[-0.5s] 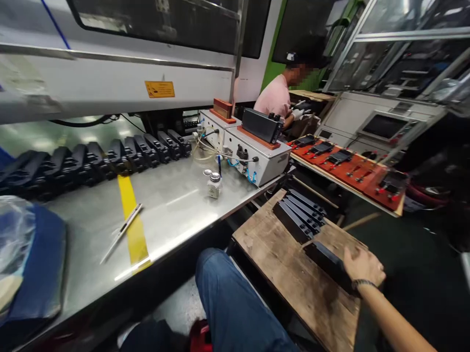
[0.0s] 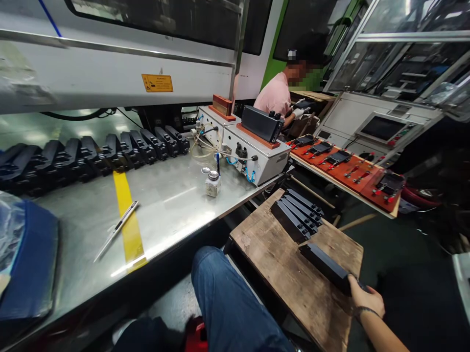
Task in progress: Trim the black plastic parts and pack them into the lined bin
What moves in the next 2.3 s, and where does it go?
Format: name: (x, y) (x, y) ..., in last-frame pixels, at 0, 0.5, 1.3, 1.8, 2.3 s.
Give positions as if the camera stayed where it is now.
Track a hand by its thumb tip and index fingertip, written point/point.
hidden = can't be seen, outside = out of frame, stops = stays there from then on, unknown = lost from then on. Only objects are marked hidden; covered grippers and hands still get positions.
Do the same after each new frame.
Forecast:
black plastic housing: (325, 268) (242, 272) outside outside outside
thin metal trimming knife: (117, 231) (117, 231) (138, 286) (162, 349) outside
right hand: (347, 267)/(353, 270) (258, 260)/(263, 249) unknown

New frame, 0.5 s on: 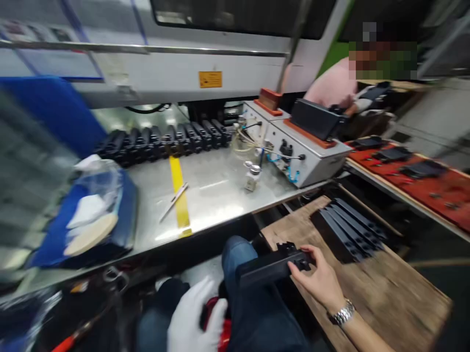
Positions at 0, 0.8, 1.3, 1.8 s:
black plastic housing: (272, 268) outside outside outside
thin metal trimming knife: (174, 202) (188, 248) (205, 301) (200, 303)
left hand: (231, 307)/(221, 282) (166, 351)/(168, 320) outside outside

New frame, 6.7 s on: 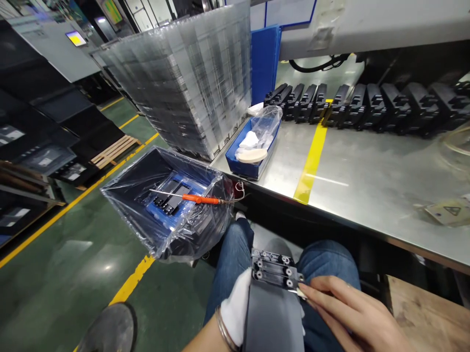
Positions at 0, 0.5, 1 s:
black plastic housing: (274, 303) (266, 291) (259, 281)
thin metal trimming knife: (301, 294) (283, 266) (299, 252)
right hand: (325, 303)/(298, 291) (298, 282)/(283, 266) (312, 268)/(300, 252)

